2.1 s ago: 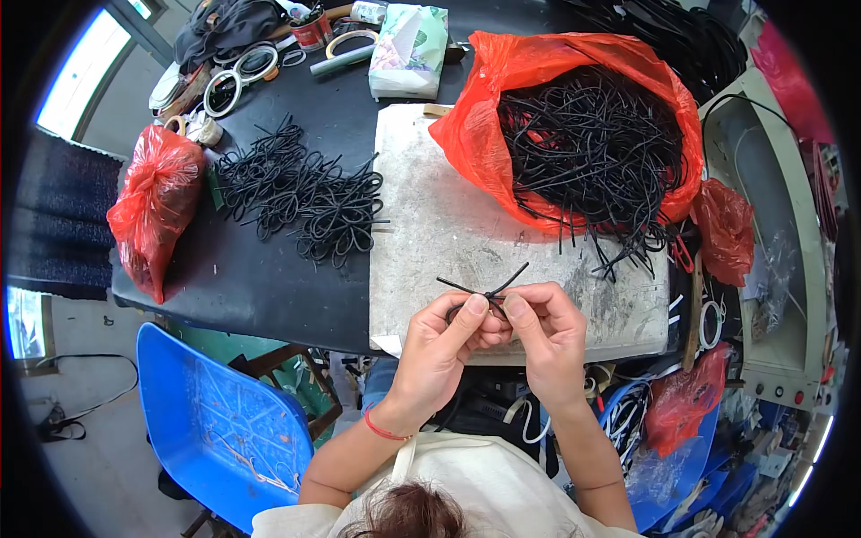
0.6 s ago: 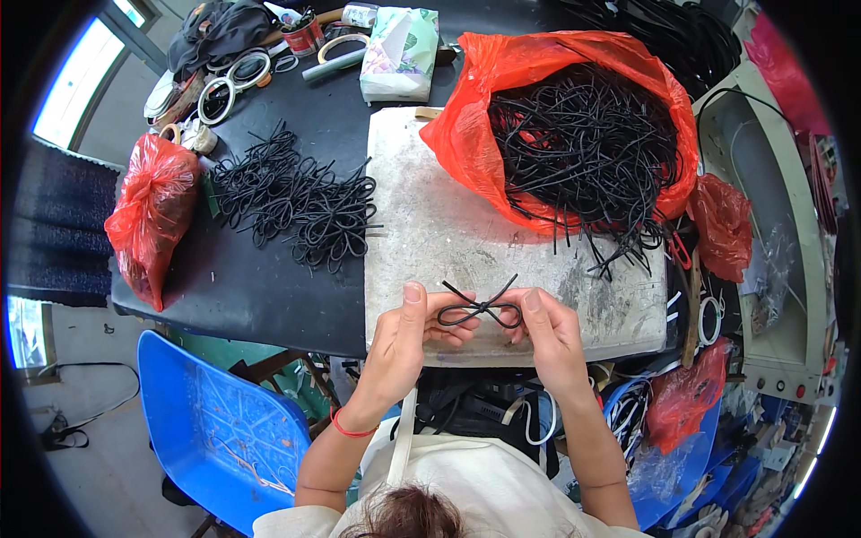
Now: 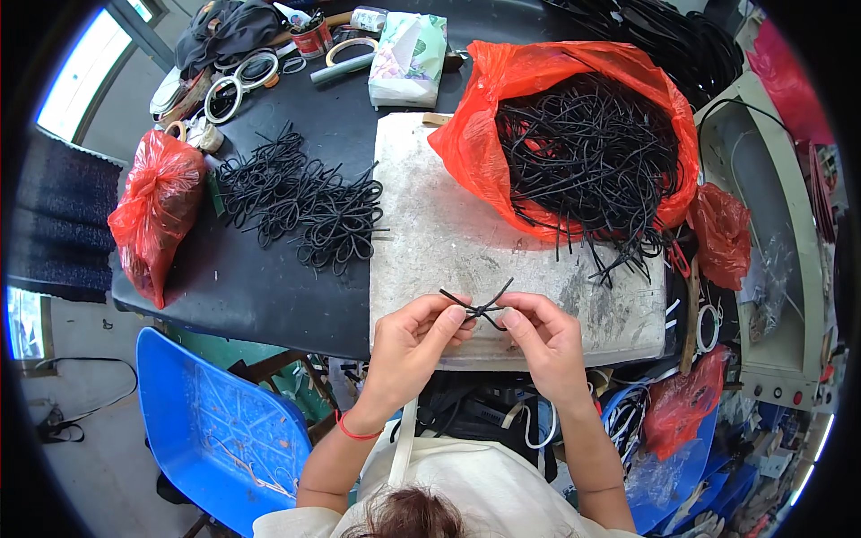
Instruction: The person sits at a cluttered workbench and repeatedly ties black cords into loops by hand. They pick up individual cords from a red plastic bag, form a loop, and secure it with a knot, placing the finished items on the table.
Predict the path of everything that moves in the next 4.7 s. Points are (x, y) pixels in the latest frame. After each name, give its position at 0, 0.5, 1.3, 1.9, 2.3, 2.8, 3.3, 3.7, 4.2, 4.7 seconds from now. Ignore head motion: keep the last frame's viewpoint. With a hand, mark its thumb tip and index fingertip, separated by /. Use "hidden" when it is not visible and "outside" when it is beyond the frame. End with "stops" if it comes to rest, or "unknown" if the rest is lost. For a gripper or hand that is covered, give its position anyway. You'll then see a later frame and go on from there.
black cord: (478, 311) (478, 308) (485, 322) (487, 296) (496, 317) (496, 306) (492, 315) (376, 222) stops
left hand: (458, 310)/(468, 302) (470, 298)/(477, 298) (484, 318)/(495, 322) (481, 302)/(490, 285) (496, 326)/(494, 327) (469, 306)/(486, 316) (481, 321)/(484, 323) (354, 223)/(329, 214) (509, 320)/(516, 293) (480, 329)/(492, 325)
right hand: (510, 316)/(501, 301) (498, 326)/(489, 317) (505, 305)/(493, 293) (531, 286)/(514, 281) (506, 303)/(517, 320) (534, 287)/(508, 303) (499, 323)/(497, 318) (552, 207)/(548, 190) (553, 316)/(541, 292) (565, 292)/(571, 264)

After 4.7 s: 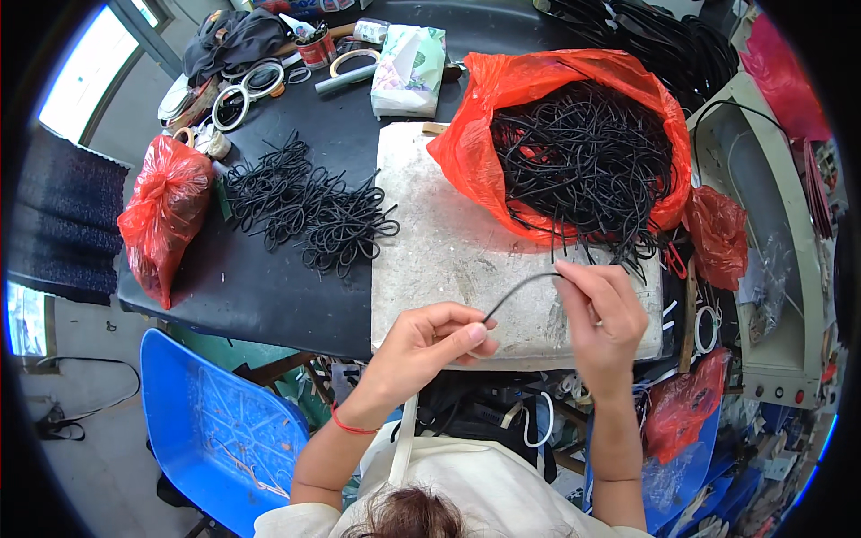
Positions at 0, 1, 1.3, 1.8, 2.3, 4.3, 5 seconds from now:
black cord: (522, 282) (449, 319) (476, 307) (497, 323) (480, 302) (494, 331) (486, 315)
left hand: (477, 327)/(489, 324) (435, 281)/(453, 283) (473, 312)/(483, 317) (479, 332)/(483, 317) (471, 314)/(480, 295) (490, 343)/(493, 338) (478, 324)/(482, 322)
right hand: (559, 291)/(563, 263) (508, 322)/(506, 307) (499, 315)/(496, 302) (524, 292)/(520, 281) (488, 349)/(475, 330) (502, 309)/(509, 328) (497, 318)/(497, 316)

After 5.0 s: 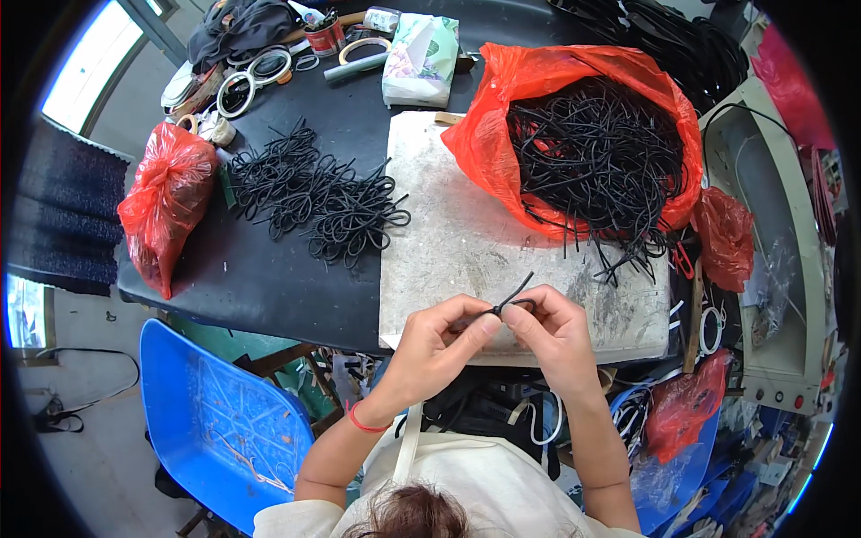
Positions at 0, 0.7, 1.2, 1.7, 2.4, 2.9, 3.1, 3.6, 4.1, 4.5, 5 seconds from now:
black cord: (498, 309) (496, 297) (510, 331) (500, 306) (512, 313) (518, 312) (512, 304) (456, 268) hidden hidden hidden
black cord: hidden hidden hidden hidden hidden hidden hidden hidden hidden (513, 295) (488, 262)
left hand: (489, 319)/(493, 316) (484, 295)/(491, 290) (507, 321)/(516, 324) (491, 308)/(501, 300) (504, 323)/(508, 317) (502, 324)/(508, 317) (495, 312)/(503, 296) (434, 271)/(436, 260) (423, 254)/(418, 229) (503, 311)/(504, 290) (489, 290)/(501, 288)
right hand: (509, 312)/(509, 311) (507, 324)/(498, 309) (521, 296)/(507, 299) (545, 271)/(522, 284) (520, 307)/(526, 309) (526, 287)/(538, 318) (543, 284)/(522, 308) (539, 286)/(529, 285) (573, 221)/(570, 203) (538, 306)/(528, 284) (522, 291)/(519, 264)

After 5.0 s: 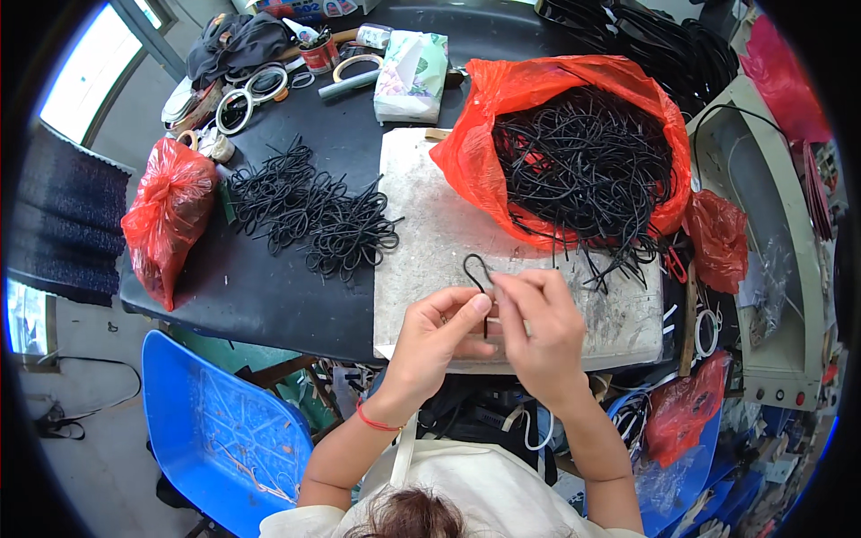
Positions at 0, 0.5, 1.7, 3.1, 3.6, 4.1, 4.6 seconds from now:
black cord: (478, 273) (481, 279) (500, 302) (496, 329) (502, 332) (506, 333) (513, 335)
left hand: (478, 300)/(491, 298) (474, 295)/(484, 286) (481, 320)/(491, 302) (494, 340)/(492, 312) (497, 347)/(498, 340) (504, 350)/(502, 343) (511, 347)/(510, 339)
right hand: (511, 300)/(507, 274) (498, 310)/(496, 292) (524, 299)/(522, 289) (506, 295)/(503, 300) (503, 309)/(503, 329) (512, 303)/(515, 327) (517, 293)/(529, 324)

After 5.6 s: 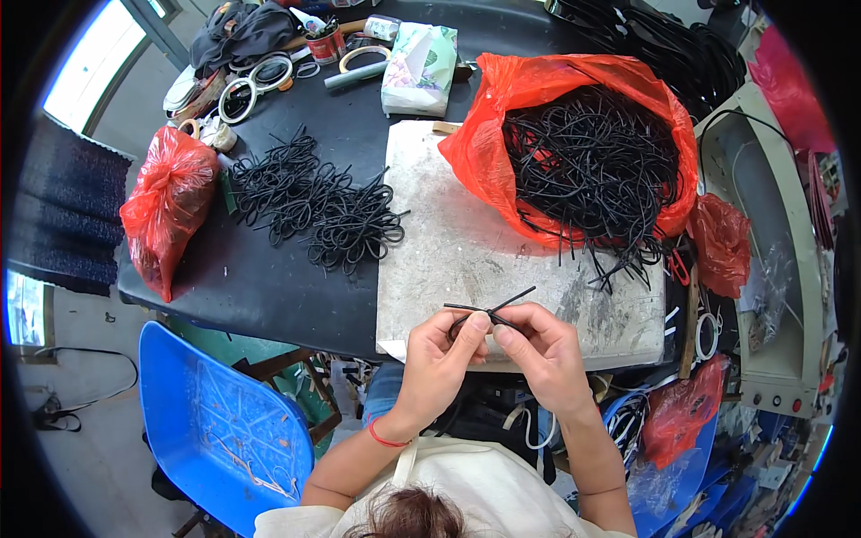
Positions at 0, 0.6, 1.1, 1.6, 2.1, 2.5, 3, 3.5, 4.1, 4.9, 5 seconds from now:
black cord: (490, 313) (492, 325) (506, 328) (504, 329) (499, 304) (498, 306) (505, 319) (494, 304) (498, 308) (487, 310) (488, 309)
left hand: (481, 318)/(490, 321) (501, 318)/(513, 324) (501, 330)/(517, 328) (497, 326)/(512, 324) (487, 310)/(495, 297) (483, 309)/(493, 300) (498, 327)/(501, 326) (489, 317)/(486, 311) (483, 312)/(491, 296) (476, 314)/(480, 307) (476, 312)/(483, 308)
right hand: (501, 332)/(494, 321) (523, 294)/(513, 291) (524, 292)/(507, 308) (529, 284)/(508, 296) (522, 304)/(514, 302) (524, 310)/(511, 305) (513, 305)/(519, 321) (523, 293)/(520, 310) (523, 304)/(511, 307) (499, 324)/(494, 318) (503, 314)/(498, 315)

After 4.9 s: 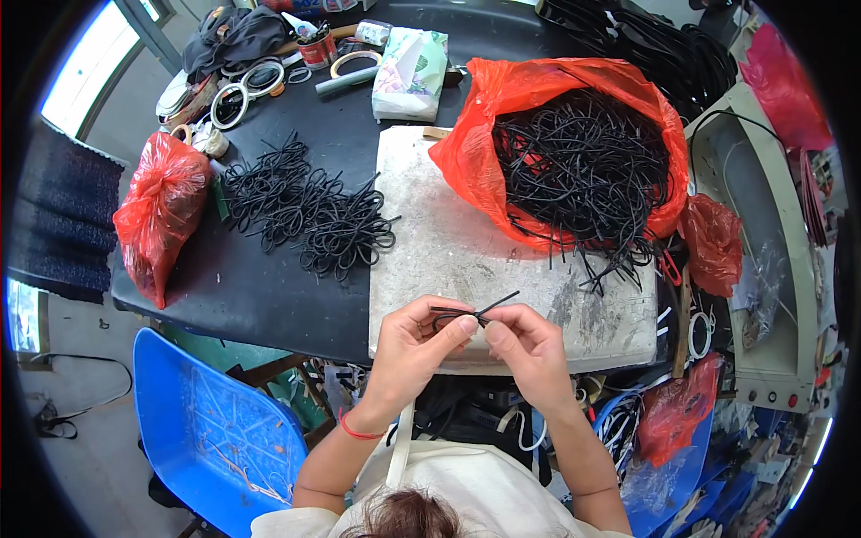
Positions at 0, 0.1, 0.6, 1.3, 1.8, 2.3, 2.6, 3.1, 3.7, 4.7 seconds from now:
black cord: hidden hidden hidden hidden (509, 315) (477, 268) (469, 289) (472, 295) (450, 321) (480, 306)
left hand: (467, 318)/(471, 311) (467, 316)/(474, 313) (479, 332)/(479, 330) (339, 230)/(313, 212) (480, 336)/(486, 321) (468, 303)/(481, 301) (472, 308)/(482, 303) (477, 317)/(488, 306) (443, 292)/(459, 295) (472, 320)/(482, 302)
right hand: (490, 328)/(485, 322) (494, 318)/(489, 320) (490, 310)/(496, 327) (547, 210)/(550, 202) (528, 319)/(535, 309) (514, 306)/(505, 285) (499, 308)/(495, 289) (494, 320)/(493, 311) (506, 323)/(507, 310) (499, 335)/(492, 319)

